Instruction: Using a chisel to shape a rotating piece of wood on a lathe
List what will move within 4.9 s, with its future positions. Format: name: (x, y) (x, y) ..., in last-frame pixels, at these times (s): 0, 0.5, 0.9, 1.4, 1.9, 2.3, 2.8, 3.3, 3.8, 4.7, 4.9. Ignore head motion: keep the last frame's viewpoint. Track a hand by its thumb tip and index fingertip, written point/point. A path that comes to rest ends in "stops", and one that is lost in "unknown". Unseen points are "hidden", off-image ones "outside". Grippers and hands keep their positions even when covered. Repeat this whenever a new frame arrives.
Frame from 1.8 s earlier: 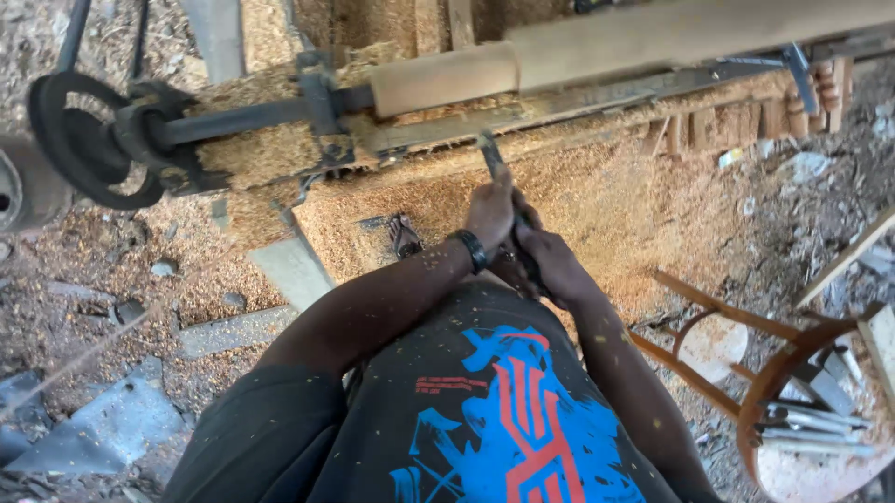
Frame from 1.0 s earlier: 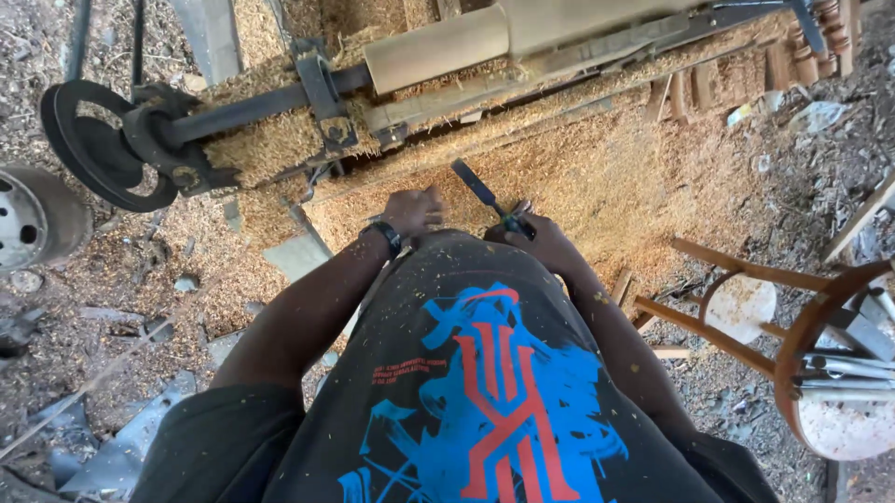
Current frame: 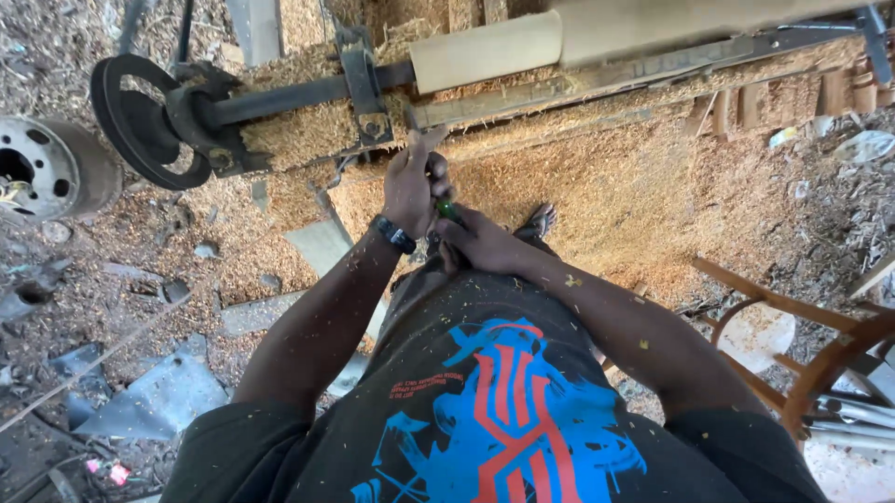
green-and-black-handled flat chisel: (436, 189) (436, 181) (436, 179) (435, 176) (513, 182) (620, 208) (662, 203) (587, 172) (581, 164) (579, 147) (580, 147)
left hand: (416, 137)/(444, 148) (419, 124)/(452, 126) (421, 121)/(454, 125) (419, 121)/(453, 127) (483, 126)/(518, 124) (583, 134)/(584, 136) (614, 159)/(608, 154) (580, 106)/(614, 127) (578, 96)/(611, 119) (578, 90)/(587, 140) (578, 89)/(588, 139)
right hand: (440, 222)/(433, 234) (428, 220)/(424, 228) (429, 215)/(422, 224) (429, 214)/(423, 223) (513, 224)/(518, 221) (616, 229)/(613, 245) (667, 223)/(647, 239) (597, 186)/(577, 218) (591, 180)/(567, 210) (590, 169)/(576, 211) (592, 167)/(578, 212)

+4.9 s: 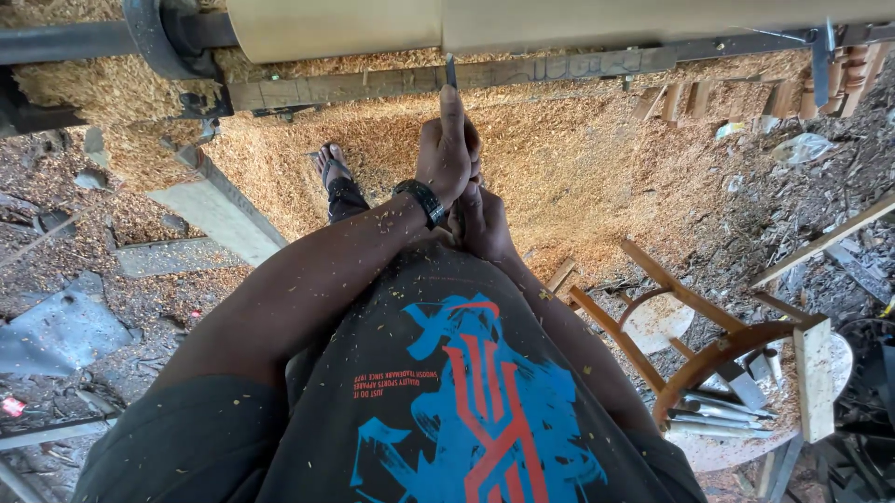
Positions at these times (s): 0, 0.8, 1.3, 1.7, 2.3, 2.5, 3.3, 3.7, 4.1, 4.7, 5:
green-and-black-handled flat chisel: (456, 161) (456, 154) (457, 153) (455, 152) (454, 147) (454, 146) (454, 150) (442, 188) (446, 206) (449, 204) (453, 197)
left hand: (449, 93)/(463, 154) (447, 84)/(462, 149) (447, 81)/(458, 142) (446, 80)/(459, 141) (444, 76)/(461, 141) (445, 75)/(461, 139) (445, 76)/(463, 141) (422, 127)/(458, 175) (416, 141)/(458, 186) (421, 137)/(463, 183) (428, 127)/(466, 173)
right hand: (470, 184)/(456, 230) (471, 180)/(458, 225) (472, 178)/(458, 220) (470, 176)/(457, 219) (467, 174)/(455, 218) (467, 173)/(454, 217) (467, 174)/(457, 216) (463, 204)/(450, 234) (455, 226)/(447, 261) (456, 222)/(444, 253) (458, 214)/(445, 244)

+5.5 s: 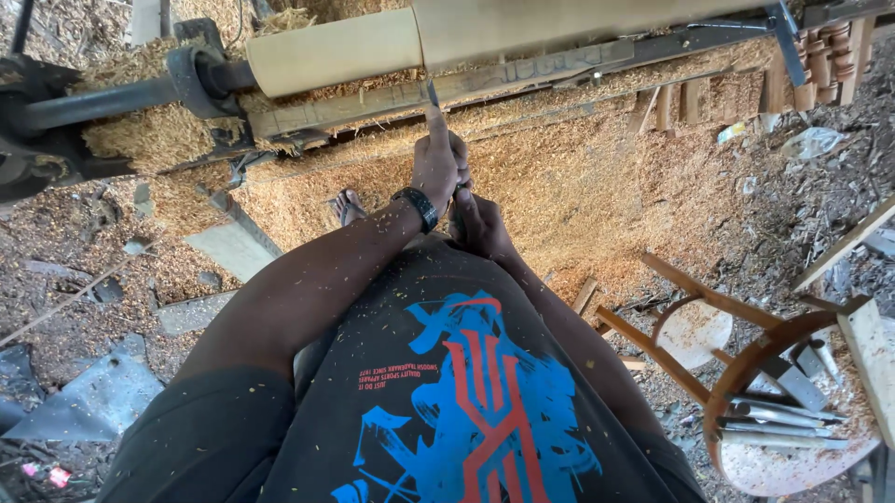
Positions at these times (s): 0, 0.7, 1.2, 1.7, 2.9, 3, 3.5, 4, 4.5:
green-and-black-handled flat chisel: (450, 175) (446, 160) (445, 156) (444, 155) (440, 149) (440, 148) (455, 180) (580, 285) (600, 324)
left hand: (431, 112)/(466, 154) (429, 102)/(465, 146) (429, 97)/(465, 145) (429, 96)/(464, 144) (424, 86)/(462, 137) (422, 87)/(460, 138) (427, 116)/(469, 162) (448, 238)/(443, 249) (344, 276)/(343, 273)
right hand: (459, 189)/(451, 228) (451, 184)/(444, 213) (452, 178)/(440, 212) (446, 176)/(442, 213) (445, 167)/(437, 211) (445, 167)/(437, 210) (462, 198)/(455, 236) (566, 296)/(564, 314) (590, 335)/(576, 338)

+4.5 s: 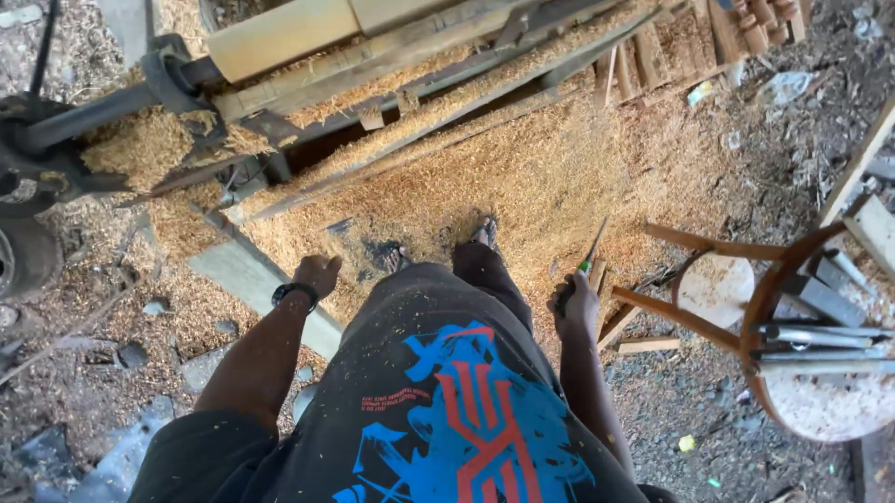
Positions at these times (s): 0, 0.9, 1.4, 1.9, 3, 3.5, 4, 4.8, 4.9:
green-and-black-handled flat chisel: (587, 261) (755, 279) (838, 369) (815, 397) hidden hidden hidden hidden hidden
narrow wooden-handled chisel: (845, 265) (845, 265) (845, 265) (845, 265) hidden (655, 191) (390, 125) (373, 83) (372, 84)
left hand: (336, 271)/(336, 271) (439, 263)/(434, 255) (455, 238)/(437, 248) (512, 249)/(493, 244) (464, 263)/(453, 281) (437, 154)/(442, 168) (371, 75)/(405, 89) (355, 44)/(396, 66) (356, 41)/(398, 67)
right hand: (580, 274)/(567, 280) (725, 280)/(714, 290) (809, 358)/(789, 364) (802, 393)/(790, 390) outside/(880, 289) (632, 200)/(625, 216) (402, 166)/(402, 161) (380, 146)/(390, 107) (376, 147)/(391, 109)

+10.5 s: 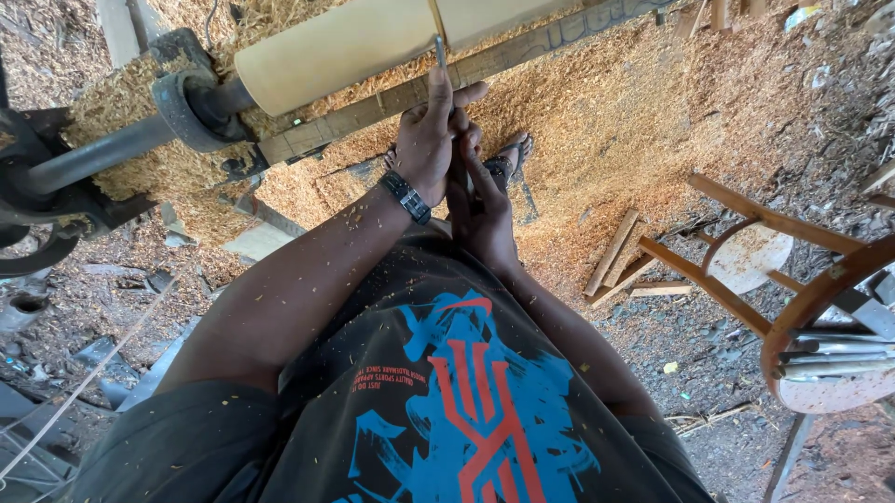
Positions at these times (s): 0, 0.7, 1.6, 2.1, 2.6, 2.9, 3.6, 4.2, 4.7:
left hand: (436, 74)/(487, 104) (435, 73)/(487, 94) (439, 72)/(490, 90) (442, 69)/(493, 99) (442, 65)/(490, 79) (437, 67)/(485, 73) (439, 66)/(486, 77) (436, 67)/(487, 81) (439, 69)/(491, 83)
right hand: (446, 188)/(464, 145) (452, 184)/(465, 143) (461, 183)/(471, 140) (464, 181)/(475, 135) (465, 175)/(474, 132) (469, 173)/(470, 131) stops

